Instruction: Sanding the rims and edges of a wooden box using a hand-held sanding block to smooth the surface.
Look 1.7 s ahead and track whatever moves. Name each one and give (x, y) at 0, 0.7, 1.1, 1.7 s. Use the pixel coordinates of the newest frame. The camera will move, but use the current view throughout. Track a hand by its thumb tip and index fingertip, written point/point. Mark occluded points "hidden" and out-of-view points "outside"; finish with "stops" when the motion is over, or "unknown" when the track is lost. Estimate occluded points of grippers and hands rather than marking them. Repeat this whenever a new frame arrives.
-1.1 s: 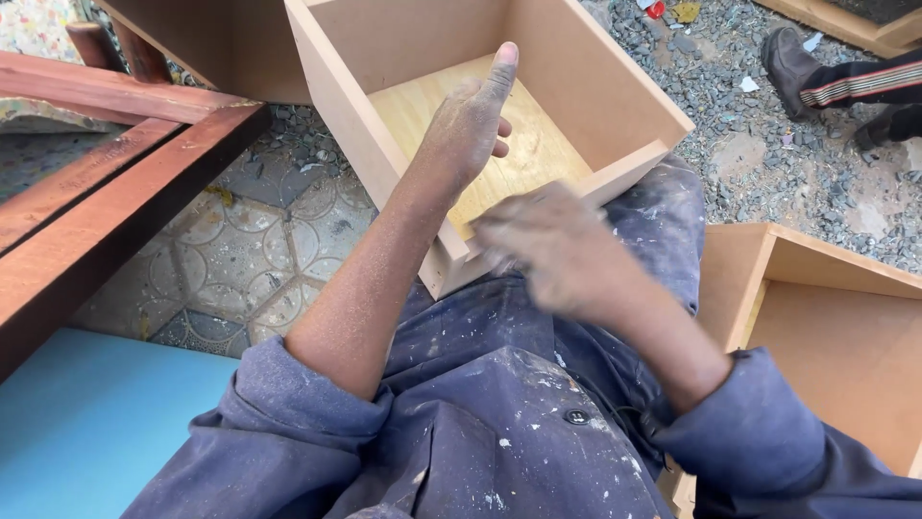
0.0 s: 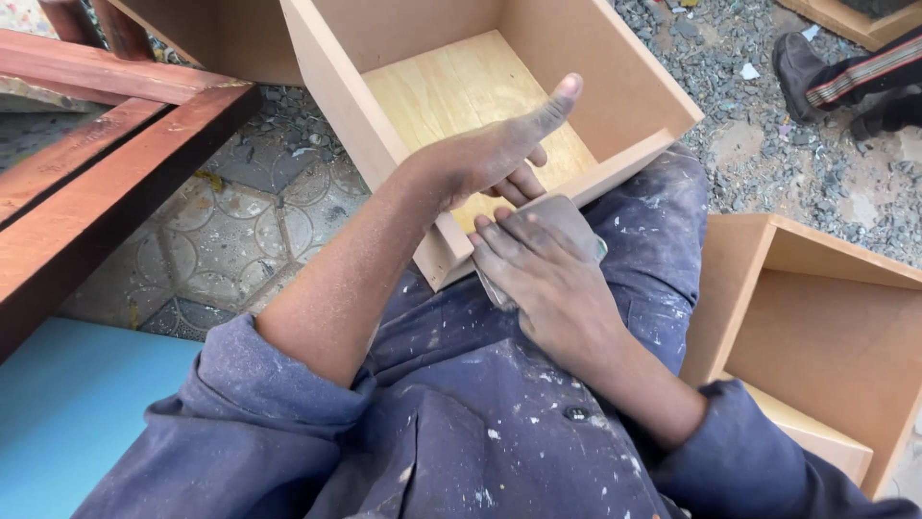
grey sanding block: (540, 248) (538, 250) (556, 246) (600, 202)
left hand: (563, 90)/(544, 161) (540, 78)/(532, 147) (530, 71)/(514, 124) (510, 47)/(499, 95)
right hand: (520, 295)/(477, 237) (522, 289)/(473, 238) (538, 278)/(497, 236) (571, 219)/(537, 183)

